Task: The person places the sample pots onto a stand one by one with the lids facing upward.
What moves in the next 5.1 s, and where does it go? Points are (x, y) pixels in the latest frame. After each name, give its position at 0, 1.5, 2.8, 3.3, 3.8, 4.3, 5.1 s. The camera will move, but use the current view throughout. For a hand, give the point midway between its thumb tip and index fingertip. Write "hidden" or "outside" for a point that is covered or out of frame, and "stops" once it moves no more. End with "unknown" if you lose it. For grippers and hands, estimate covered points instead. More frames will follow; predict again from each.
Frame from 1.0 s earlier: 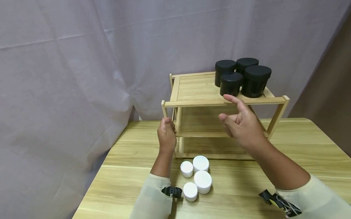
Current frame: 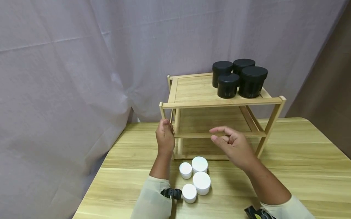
large white lidded sample pot: (200, 165) (200, 165) (200, 165) (201, 162) (202, 158) (203, 154) (206, 151)
right hand: (216, 134) (209, 161) (206, 163) (208, 160) (209, 156) (210, 153) (213, 149)

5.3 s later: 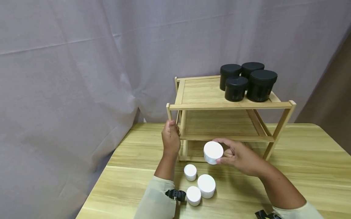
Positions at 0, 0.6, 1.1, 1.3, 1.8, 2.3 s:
large white lidded sample pot: (213, 153) (213, 150) (214, 147) (215, 145) (215, 139) (213, 132)
right hand: (219, 151) (219, 148) (220, 145) (221, 142) (221, 135) (218, 128)

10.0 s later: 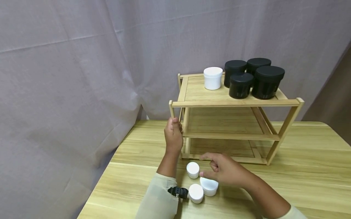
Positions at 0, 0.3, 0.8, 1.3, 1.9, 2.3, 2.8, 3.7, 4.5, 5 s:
large white lidded sample pot: (210, 185) (210, 185) (210, 185) (210, 185) (209, 183) (209, 184) (210, 183) (211, 180) (211, 172) (211, 168)
right hand: (204, 165) (206, 169) (212, 176) (213, 182) (214, 183) (214, 184) (217, 184) (216, 179) (214, 171) (213, 166)

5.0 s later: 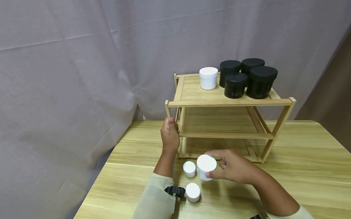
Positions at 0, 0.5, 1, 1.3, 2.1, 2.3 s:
large white lidded sample pot: (207, 167) (205, 163) (204, 156) (204, 149) (206, 117) (206, 109)
right hand: (208, 165) (207, 162) (205, 154) (206, 147) (209, 114) (209, 104)

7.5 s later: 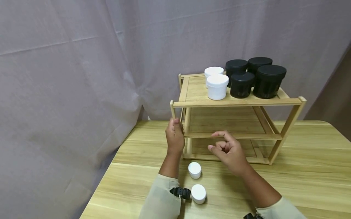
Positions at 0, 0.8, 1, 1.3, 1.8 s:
right hand: (216, 141) (209, 153) (206, 155) (203, 158) (200, 165)

